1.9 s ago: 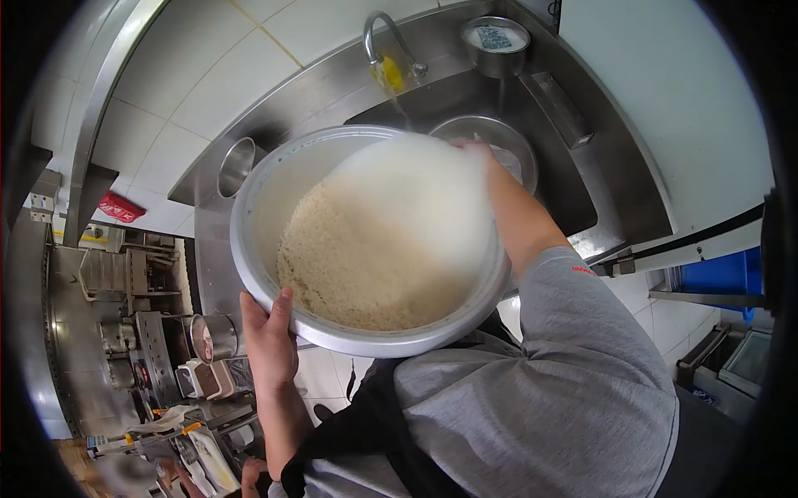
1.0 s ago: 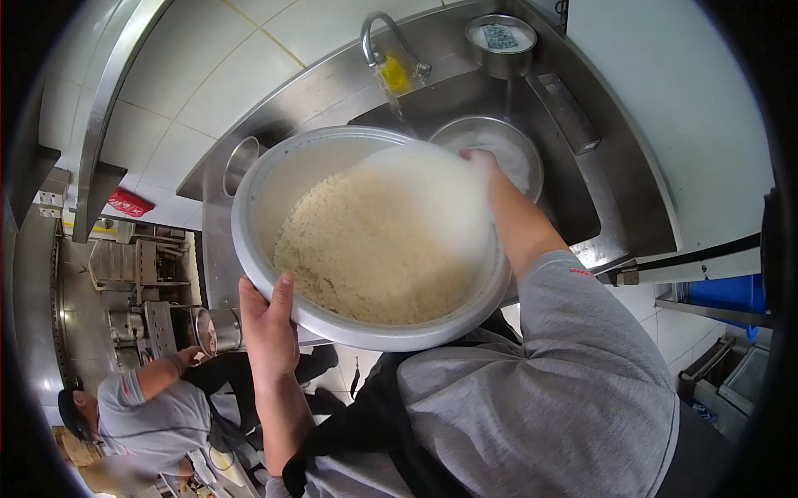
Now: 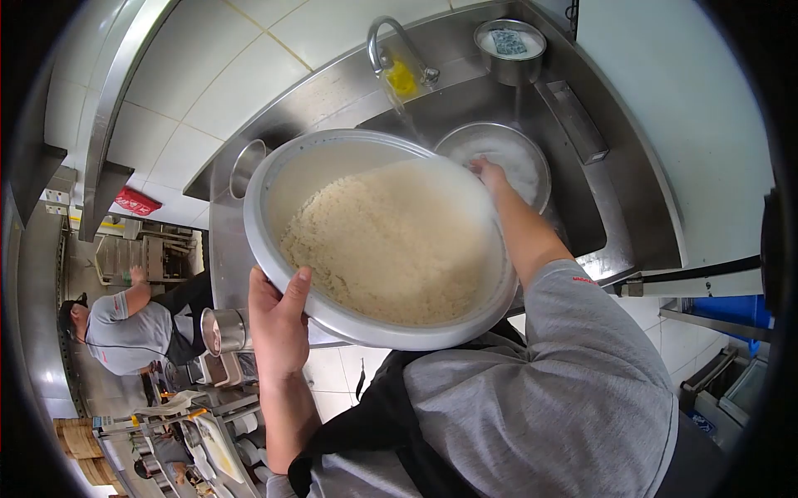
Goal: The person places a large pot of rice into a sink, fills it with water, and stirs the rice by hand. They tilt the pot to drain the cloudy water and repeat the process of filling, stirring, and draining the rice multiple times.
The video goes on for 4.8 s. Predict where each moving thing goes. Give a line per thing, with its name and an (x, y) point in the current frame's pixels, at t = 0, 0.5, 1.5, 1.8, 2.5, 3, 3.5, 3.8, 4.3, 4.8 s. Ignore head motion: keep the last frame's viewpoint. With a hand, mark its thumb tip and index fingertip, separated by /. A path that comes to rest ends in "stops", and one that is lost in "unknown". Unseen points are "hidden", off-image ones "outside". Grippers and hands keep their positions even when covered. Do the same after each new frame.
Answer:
large silver pot of rice: (380, 239) (371, 249) (346, 161) (350, 161) (327, 160) stops
left hand: (301, 270)/(294, 254) (279, 301)/(271, 286) (272, 211)/(268, 215) (273, 211)/(269, 215) (272, 207)/(264, 210) stops
right hand: (477, 156)/(466, 163) (473, 155)/(458, 161) (439, 106)/(439, 80) (460, 105)/(460, 91) (380, 93)/(379, 93) (371, 96)/(374, 100) (372, 98)/(375, 101) (371, 96)/(374, 99) (368, 96)/(372, 99) (385, 118)/(388, 100)

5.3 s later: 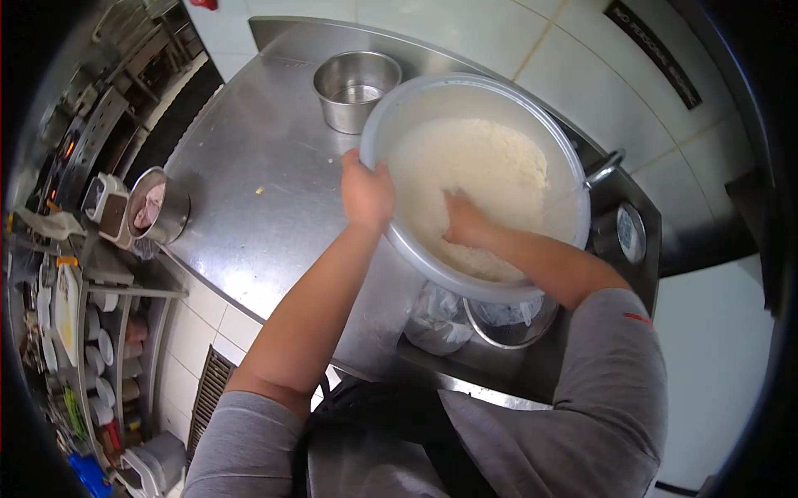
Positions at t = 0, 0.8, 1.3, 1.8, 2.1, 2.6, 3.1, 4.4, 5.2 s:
right hand: (442, 235)/(446, 190) (487, 234)/(482, 223) (491, 159)/(494, 157) (474, 244)/(475, 251) (426, 217)/(426, 211) (492, 217)/(492, 210) (461, 163)/(463, 159) (511, 194)/(513, 182) (466, 149)/(474, 147)

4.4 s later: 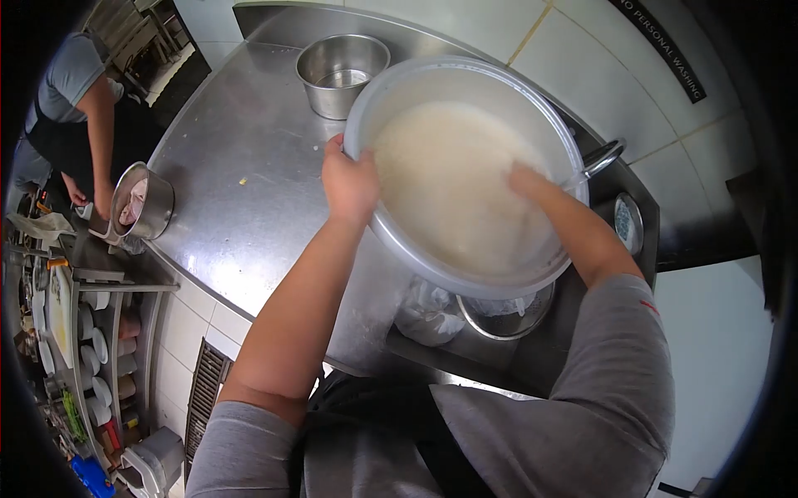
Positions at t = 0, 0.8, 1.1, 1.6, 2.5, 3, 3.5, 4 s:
right hand: (505, 181)/(507, 169) (458, 135)/(467, 132) (522, 208)/(524, 207) (402, 181)/(400, 176) (430, 202)/(428, 199) (506, 181)/(512, 179) (415, 207)/(419, 197) (526, 202)/(526, 198)

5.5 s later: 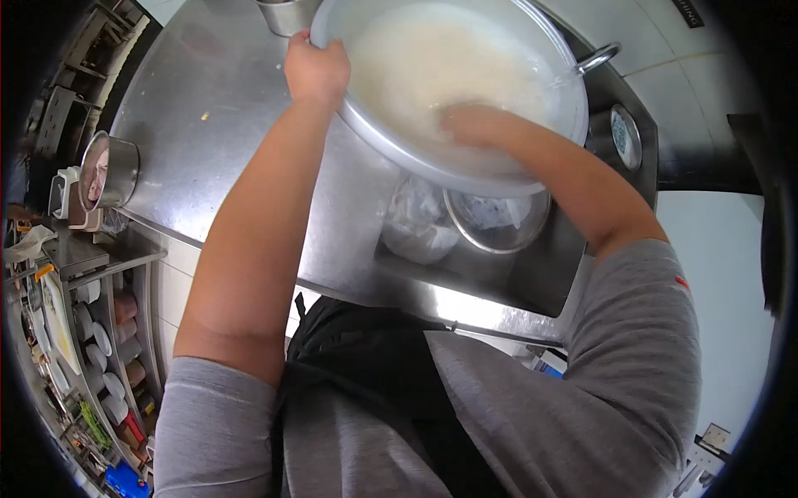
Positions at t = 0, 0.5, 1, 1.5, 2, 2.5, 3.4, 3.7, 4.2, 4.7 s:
large silver pot of rice: (450, 77) (441, 93) (445, 82) (441, 90) (441, 88) (441, 93) (446, 90) (449, 94) (449, 90) (461, 76)
right hand: (459, 137)/(449, 130) (464, 51)/(467, 55) (401, 92)/(393, 82) (426, 95)/(432, 89) (498, 77)/(499, 75) (419, 98)/(425, 98) (495, 131)/(488, 129) (389, 106)/(404, 98) (491, 66)/(498, 68) (572, 98)/(569, 95)

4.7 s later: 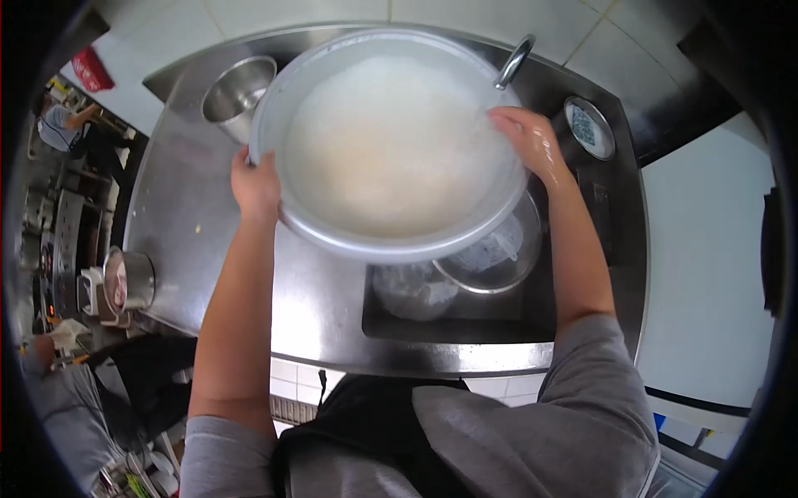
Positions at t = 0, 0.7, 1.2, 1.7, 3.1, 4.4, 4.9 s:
large silver pot of rice: (389, 144) (395, 145) (405, 176) (401, 273) (377, 292) (395, 298) (396, 295)
left hand: (269, 151)/(252, 149) (274, 147)/(256, 151) (266, 190)/(263, 190) (267, 314)/(263, 299) (291, 408)/(275, 376) (345, 421)/(322, 392) (361, 427)/(336, 382)
right hand: (500, 121)/(498, 118) (513, 110)/(496, 116) (527, 197)/(525, 184) (527, 288)/(527, 267) (493, 200)/(481, 199) (500, 212)/(482, 210) (497, 216)/(481, 215)

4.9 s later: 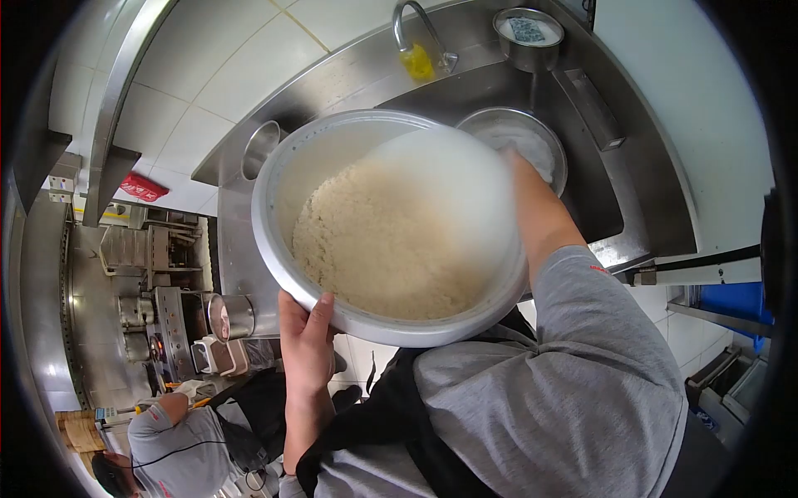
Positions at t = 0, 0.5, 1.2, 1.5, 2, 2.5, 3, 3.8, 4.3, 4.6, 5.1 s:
large silver pot of rice: (389, 228) (391, 224) (393, 223) (394, 223) (399, 217) (402, 215) (389, 223) (363, 173) (368, 148) (359, 147) (342, 141)
left hand: (324, 295)/(313, 271) (328, 287)/(318, 261) (344, 283)/(328, 254) (346, 280)/(331, 253) (350, 264)/(338, 236) (371, 266)/(350, 238) (324, 288)/(308, 261) (291, 231)/(291, 228) (290, 203)/(292, 205) (290, 210)/(291, 212) (292, 208)/(291, 212)
right hand: (486, 144)/(473, 150) (490, 145)/(478, 152) (487, 149)/(477, 157) (485, 152)/(476, 160) (490, 147)/(482, 158) (493, 150)/(487, 160) (493, 147)/(483, 156) (474, 53)/(464, 62) (458, 61)/(456, 54) (453, 72)/(447, 76) (379, 81)/(381, 79)

